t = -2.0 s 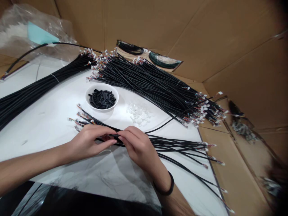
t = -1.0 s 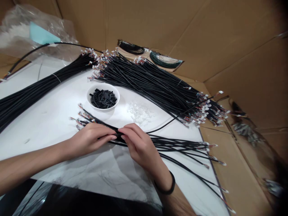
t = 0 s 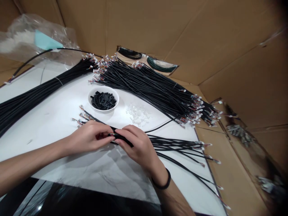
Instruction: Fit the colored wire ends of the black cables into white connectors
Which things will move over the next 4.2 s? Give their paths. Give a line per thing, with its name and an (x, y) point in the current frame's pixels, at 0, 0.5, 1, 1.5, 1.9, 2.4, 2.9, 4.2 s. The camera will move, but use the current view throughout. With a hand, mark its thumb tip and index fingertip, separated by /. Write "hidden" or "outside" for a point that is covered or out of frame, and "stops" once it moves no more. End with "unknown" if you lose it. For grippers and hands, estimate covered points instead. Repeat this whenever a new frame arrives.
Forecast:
black cable with colored wire ends: (167, 122) (168, 122) (170, 120) (169, 121) (175, 122) (178, 122) (175, 122) (172, 122)
small white connector: hidden hidden hidden hidden hidden hidden (124, 125) (119, 136)
left hand: (113, 136)/(112, 139) (115, 135)/(107, 147) (114, 133)/(106, 144) (114, 139)/(116, 138) (127, 121)/(130, 119) (134, 121)/(133, 123) (127, 128)/(123, 125) (121, 138)/(122, 136)
right hand: (117, 139)/(115, 133) (120, 136)/(118, 139) (131, 133)/(129, 130) (119, 138)/(118, 141) (120, 142)/(118, 144) (121, 142)/(118, 145) (120, 141)/(117, 145) (129, 133)/(126, 143)

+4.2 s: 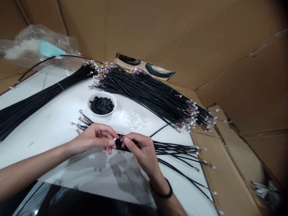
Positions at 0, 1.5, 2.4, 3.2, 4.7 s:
small white connector: (114, 139) (101, 187) hidden hidden hidden
left hand: (117, 142)/(118, 139) (100, 194)/(105, 191) (113, 137)/(113, 140) (114, 138)/(112, 141) (112, 138)/(116, 137)
right hand: (124, 137)/(121, 146) (120, 136)/(117, 137) (122, 140)/(120, 144) (122, 139)/(120, 146) (121, 139)/(115, 139)

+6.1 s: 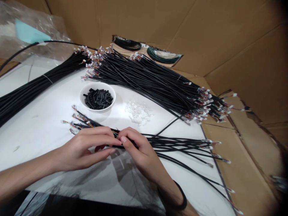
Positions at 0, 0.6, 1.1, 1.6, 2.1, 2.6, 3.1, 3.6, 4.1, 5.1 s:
small white connector: hidden (115, 138) (114, 141) (115, 140) (115, 140) (115, 141) (115, 141) (116, 141) (116, 142) (114, 150)
left hand: (112, 149)/(124, 146) (112, 140)/(129, 132) (113, 142)/(121, 139) (113, 141)/(119, 137) (112, 141)/(116, 138) (113, 140)/(117, 139) (113, 141)/(116, 139) (113, 140)/(120, 139) (111, 142)/(118, 141) (115, 151)/(114, 150)
right hand: (121, 136)/(118, 145) (125, 133)/(119, 141) (123, 135)/(121, 146) (125, 137)/(120, 147) (123, 137)/(119, 148) (124, 138)/(118, 149) (123, 138)/(118, 149) (122, 139)/(118, 149) (122, 139)/(119, 153) (118, 147)/(122, 161)

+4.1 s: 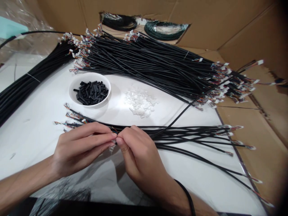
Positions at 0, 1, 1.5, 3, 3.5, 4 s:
black cable with colored wire ends: (184, 112) (178, 109) (176, 108) (178, 111) (176, 109) (177, 107)
small white connector: (114, 141) (112, 151) stops
left hand: (108, 141)/(116, 139) (114, 151)/(113, 150) (115, 150)/(114, 151) (113, 150)/(115, 150) (111, 150)/(113, 149) (111, 150)/(113, 150)
right hand: (121, 137)/(119, 153) (117, 146)/(122, 162) (116, 146)/(121, 162) (117, 143)/(115, 154) (119, 139)/(116, 151) (116, 142)/(116, 151)

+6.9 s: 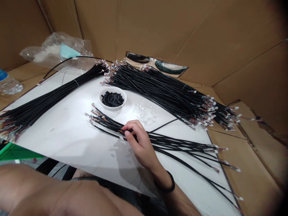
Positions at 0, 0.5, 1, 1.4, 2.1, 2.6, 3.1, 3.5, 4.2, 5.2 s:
black cable with colored wire ends: (171, 121) (172, 121) (174, 119) (174, 118) (172, 115) stops
small white connector: hidden hidden (129, 132) (129, 132) (125, 133) (125, 133) (124, 133) (124, 133) (124, 133) (124, 135)
right hand: (127, 131)/(122, 131) (131, 129)/(127, 129) (133, 126)/(130, 126) (132, 125)/(129, 126) (134, 126)/(130, 125) (132, 125)/(129, 126) (132, 126)/(130, 126) (132, 126)/(129, 127) (131, 127)/(128, 128) (128, 130)/(127, 129)

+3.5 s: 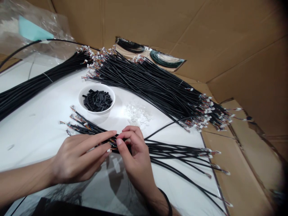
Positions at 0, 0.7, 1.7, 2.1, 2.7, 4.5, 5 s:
small white connector: (109, 151) (109, 150) (110, 153) (110, 154) (110, 156) hidden (110, 157)
left hand: (105, 150)/(109, 147) (105, 149)/(109, 147) (106, 153)/(109, 151) (107, 152)/(108, 154) (107, 154)/(110, 157) unknown
right hand: (119, 139)/(116, 140) (118, 140)/(115, 141) (115, 144)/(113, 142) (115, 145)/(113, 143) (115, 146)/(113, 147) (124, 150)/(121, 150) (121, 149)/(118, 153)

